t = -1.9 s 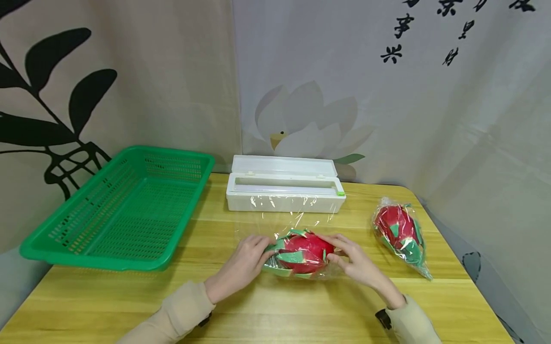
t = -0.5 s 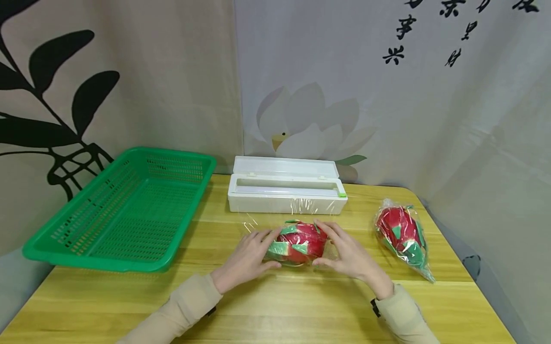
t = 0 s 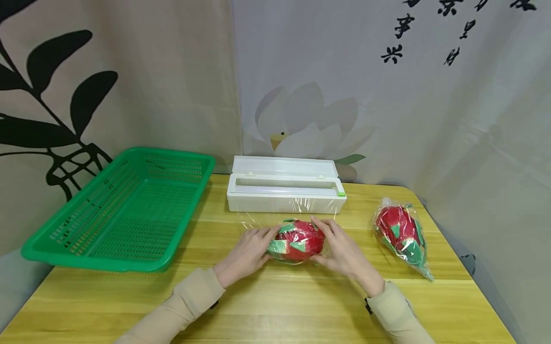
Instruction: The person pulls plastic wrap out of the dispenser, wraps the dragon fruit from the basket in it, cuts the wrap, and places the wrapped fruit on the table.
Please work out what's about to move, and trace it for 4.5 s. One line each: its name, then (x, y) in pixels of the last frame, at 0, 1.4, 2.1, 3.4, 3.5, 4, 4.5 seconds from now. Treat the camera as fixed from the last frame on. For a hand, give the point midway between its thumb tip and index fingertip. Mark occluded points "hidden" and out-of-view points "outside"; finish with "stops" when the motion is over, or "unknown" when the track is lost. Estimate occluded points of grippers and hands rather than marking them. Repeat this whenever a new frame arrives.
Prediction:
red and green dragon fruit: (296, 240) (294, 225) (288, 222) (292, 224) (292, 223) (284, 217) (284, 217)
sheet of clear plastic wrap: (294, 229) (294, 221) (290, 219) (300, 222) (300, 222) (305, 224) (305, 224)
left hand: (272, 241) (271, 221) (265, 221) (278, 208) (280, 205) (310, 189) (332, 187)
right hand: (306, 238) (303, 214) (298, 212) (331, 195) stops

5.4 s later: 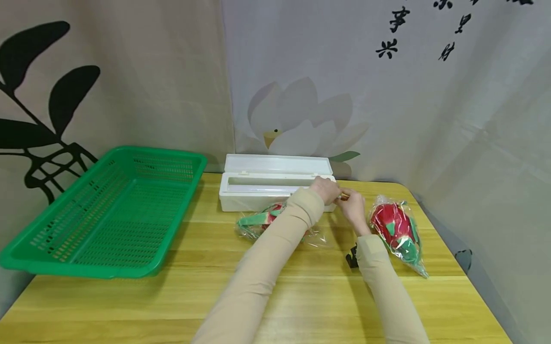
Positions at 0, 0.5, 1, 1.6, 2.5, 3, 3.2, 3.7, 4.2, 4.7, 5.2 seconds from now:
green slide cutter of the wrap dispenser: hidden hidden hidden hidden hidden (318, 191) (317, 192) (296, 191) (286, 190) (281, 191) hidden
left hand: (330, 198) (328, 197) (329, 197) (331, 196) (322, 197) (312, 195) (311, 195) (292, 194) (285, 193) (279, 194) (252, 191)

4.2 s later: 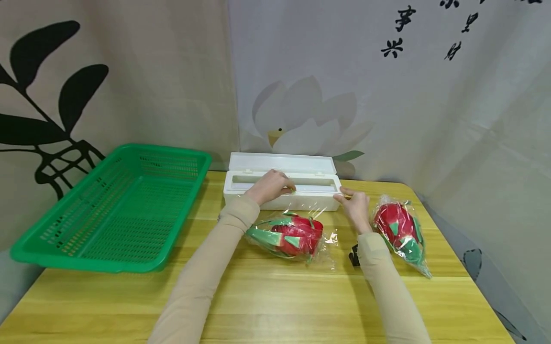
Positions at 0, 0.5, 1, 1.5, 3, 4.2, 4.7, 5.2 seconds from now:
green slide cutter of the wrap dispenser: (290, 189) (284, 189) hidden hidden hidden hidden hidden (229, 187)
left hand: (289, 192) (283, 192) (256, 189) (250, 189) (224, 187) (236, 192) (236, 193) (233, 201)
right hand: (332, 190) (332, 190) (332, 190) (332, 190) (330, 190) (330, 193) (332, 196) (337, 204)

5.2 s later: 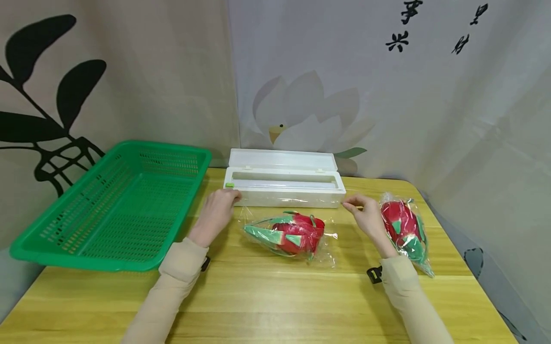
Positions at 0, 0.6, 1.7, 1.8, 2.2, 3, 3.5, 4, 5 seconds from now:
left hand: (234, 199) (237, 215) (251, 233) (251, 233) (249, 230) (244, 225) (253, 226) (261, 234) (260, 245)
right hand: (339, 202) (337, 225) (318, 238) (319, 238) (322, 235) (318, 235) (316, 232) (316, 229) (314, 227)

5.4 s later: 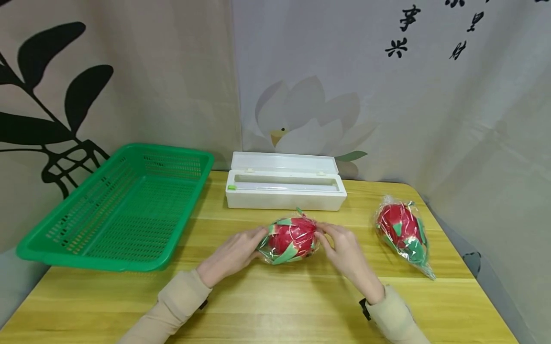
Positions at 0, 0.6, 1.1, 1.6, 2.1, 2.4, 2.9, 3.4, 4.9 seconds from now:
left hand: (261, 246) (261, 246) (261, 245) (261, 243) (259, 239) (252, 233) (257, 236) (255, 230) (260, 232)
right hand: (309, 229) (318, 227) (316, 227) (305, 229) (299, 231) (302, 229) (304, 226) (304, 227) (292, 232)

